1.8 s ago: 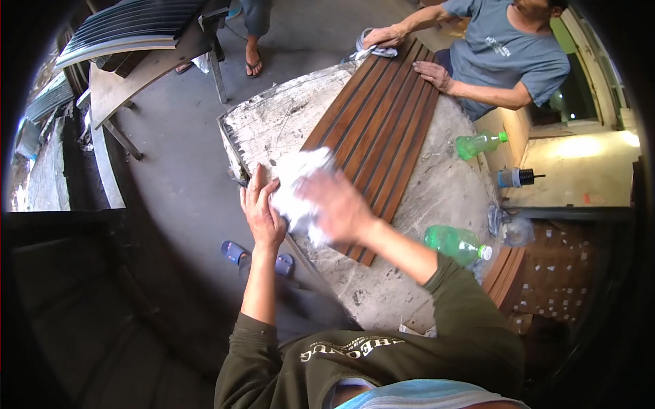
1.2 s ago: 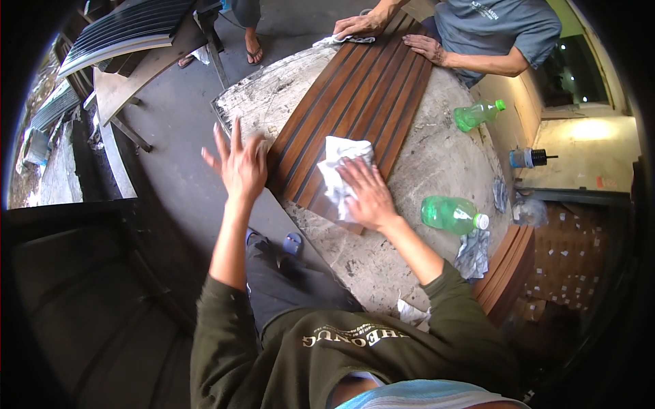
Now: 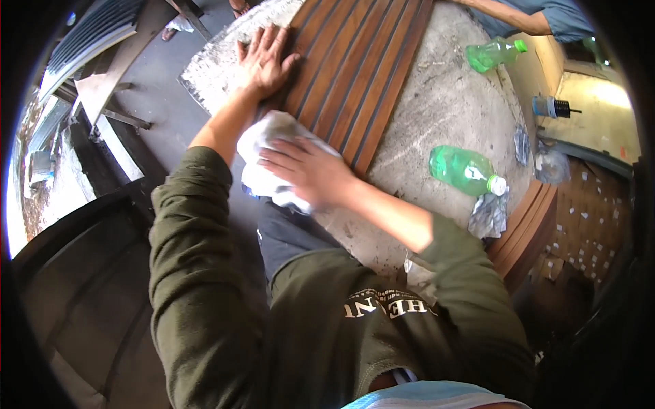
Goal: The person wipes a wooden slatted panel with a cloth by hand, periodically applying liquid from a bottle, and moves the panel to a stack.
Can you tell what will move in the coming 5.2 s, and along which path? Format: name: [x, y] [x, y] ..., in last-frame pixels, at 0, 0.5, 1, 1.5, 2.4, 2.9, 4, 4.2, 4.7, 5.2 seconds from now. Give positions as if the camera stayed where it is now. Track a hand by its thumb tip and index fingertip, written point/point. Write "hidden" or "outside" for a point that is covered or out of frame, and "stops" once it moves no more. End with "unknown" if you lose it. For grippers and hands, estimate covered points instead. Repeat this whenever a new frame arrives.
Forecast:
white wiping cloth: [278, 158] [260, 146] [368, 86] [373, 75] [386, 19] [295, 148] [304, 109] [285, 134] [307, 74] [279, 143]
left hand: [296, 55]/[283, 25] [294, 56]/[282, 27] [294, 53]/[282, 23] [293, 45]/[273, 16] [289, 52]/[285, 33] [284, 66]/[284, 45] [257, 81]/[260, 61] [303, 3]/outside [321, 9]/outside [330, 15]/outside
right hand: [284, 187]/[265, 162] [247, 169]/[233, 144] [353, 98]/[370, 70] [356, 86]/[374, 56] [377, 17]/outside [284, 175]/[287, 137] [289, 133]/[290, 96] [269, 159]/[272, 121] [288, 88]/[293, 61] [271, 163]/[266, 133]

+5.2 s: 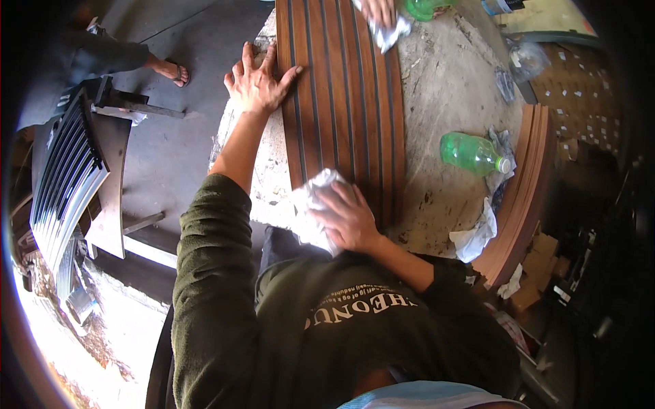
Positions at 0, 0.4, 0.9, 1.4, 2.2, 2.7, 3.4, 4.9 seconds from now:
white wiping cloth: [322, 210] [308, 213] [301, 232] [380, 168] [368, 172] [368, 109] [379, 66] [322, 193]
left hand: [293, 66]/[272, 45] [297, 57]/[270, 36] [296, 64]/[270, 42] [290, 61]/[268, 44] [281, 109]/[258, 89] [279, 132]/[255, 113] [285, 135]/[263, 114] [284, 125]/[269, 104]
right hand: [324, 226]/[310, 210] [304, 233]/[291, 219] [289, 244]/[284, 236] [377, 164]/[369, 149] [351, 185]/[353, 167] [355, 107]/[361, 83] [371, 60]/[385, 41] [308, 222]/[299, 201]

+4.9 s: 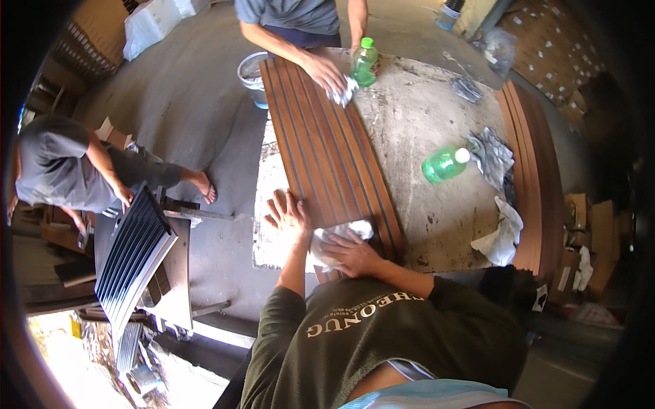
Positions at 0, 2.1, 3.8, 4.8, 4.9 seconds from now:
curved wooden slatted panel: [327, 158] [327, 158] [327, 158] [327, 158] [336, 182]
white wiping cloth: [340, 243] [449, 219] [457, 188] [364, 250] [364, 249]
green bottle with white cap: [444, 166] [438, 157] [431, 197] [443, 161] [443, 161]
left hand: [299, 202]/[286, 191] [442, 175]/[422, 145] [423, 214]/[420, 181] [324, 290]/[316, 287] [335, 286]/[328, 282]
right hand: [336, 268]/[324, 253] [459, 209]/[447, 199] [465, 171]/[457, 163] [360, 267]/[340, 255] [358, 261]/[337, 250]

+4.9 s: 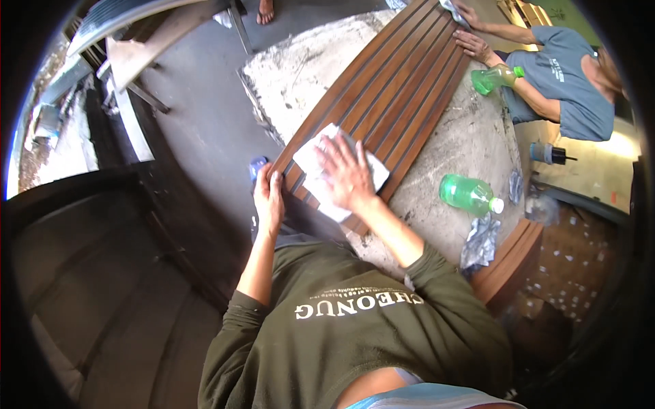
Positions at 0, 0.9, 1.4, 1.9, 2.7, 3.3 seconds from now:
curved wooden slatted panel: [381, 102] [383, 114] [354, 86] [354, 54] [327, 60] [343, 54]
white wiping cloth: [338, 172] [394, 183] [381, 127] [360, 101] [417, 21] [454, 13]
left hand: [275, 172]/[272, 163] [286, 171]/[288, 167] [263, 165]/[267, 162] [241, 146]/[242, 138] [152, 168]/[148, 149] [188, 157]/[179, 142]
right hand: [320, 175]/[316, 145] [381, 180]/[391, 155] [424, 137]/[394, 105] [388, 107]/[361, 73] [414, 28]/[413, 13] [457, 26]/[452, 16]

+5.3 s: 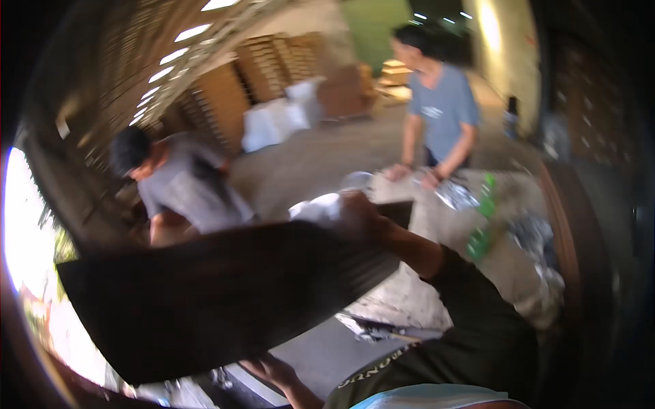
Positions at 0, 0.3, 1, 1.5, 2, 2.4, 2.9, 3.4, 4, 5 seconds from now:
curved wooden slatted panel: [235, 297] [343, 284] [367, 274] [387, 249] [403, 248] [400, 244] [348, 180] [518, 206] [572, 286] [594, 239]
white wiping cloth: [319, 210] [354, 238] [378, 241] [396, 231] [439, 194] [423, 219] [393, 259] [521, 322] [598, 350] hidden
left hand: [256, 344]/[249, 327] [328, 349]/[330, 336] [341, 300]/[330, 295] [355, 295]/[346, 290] [351, 306]/[344, 298] [369, 290]/[361, 281] [314, 264]/[296, 249] [482, 222]/[471, 202] [554, 283]/[552, 284] [589, 254]/[576, 243]
right hand: [331, 220]/[333, 209] [354, 252]/[349, 239] [384, 246]/[375, 238] [387, 242]/[381, 236] [433, 206]/[435, 203] [428, 204]/[428, 203] [391, 267]/[390, 262] [515, 325]/[513, 325] [598, 348]/[604, 341] unknown

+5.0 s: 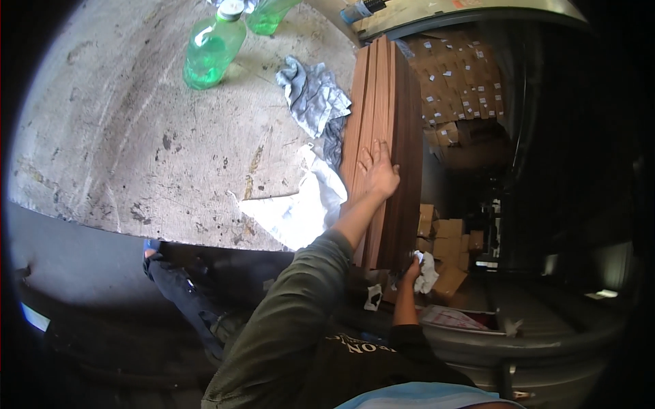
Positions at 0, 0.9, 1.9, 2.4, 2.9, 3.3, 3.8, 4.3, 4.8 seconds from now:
curved wooden slatted panel: [401, 153] [399, 173] [409, 226] [413, 220] [411, 222] [410, 214] stops
white wiping cloth: [418, 260] [421, 263] [385, 255] [391, 243] [380, 244] [372, 240] [296, 288] [357, 247] [350, 240]
left hand: [395, 168]/[379, 142] [399, 169]/[385, 142] [358, 226]/[353, 226] [348, 227]/[360, 228] [363, 240]/[359, 225] [347, 234]/[341, 215] [331, 232]/[329, 210] [347, 235]/[333, 214] [341, 228]/[333, 212]
right hand: [417, 255]/[409, 251] [419, 261]/[411, 262] [407, 245]/[392, 239] [408, 241]/[390, 236] [385, 246]/[376, 240] [380, 241]/[375, 233] [300, 288]/[297, 285] [354, 249]/[359, 246] [361, 244]/[354, 241]

